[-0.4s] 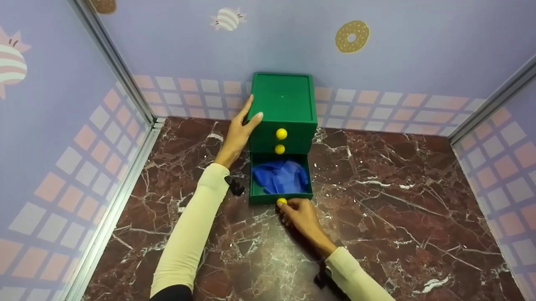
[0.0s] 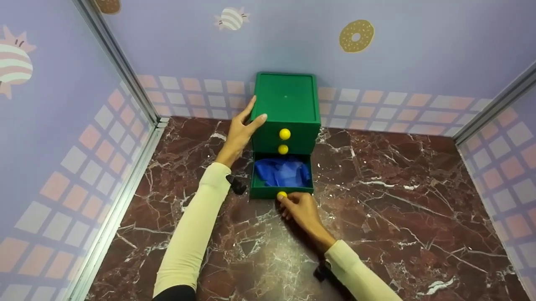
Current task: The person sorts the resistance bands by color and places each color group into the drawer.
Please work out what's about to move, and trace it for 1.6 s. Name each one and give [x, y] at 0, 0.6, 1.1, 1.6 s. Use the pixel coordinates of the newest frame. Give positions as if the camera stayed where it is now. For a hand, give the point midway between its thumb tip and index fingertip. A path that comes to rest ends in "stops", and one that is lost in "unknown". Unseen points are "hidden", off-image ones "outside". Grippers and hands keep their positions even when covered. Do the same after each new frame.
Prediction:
green drawer with yellow knob: [281, 184] [281, 170] [282, 162] [282, 159]
right hand: [276, 197] [277, 177] [277, 166] [277, 162]

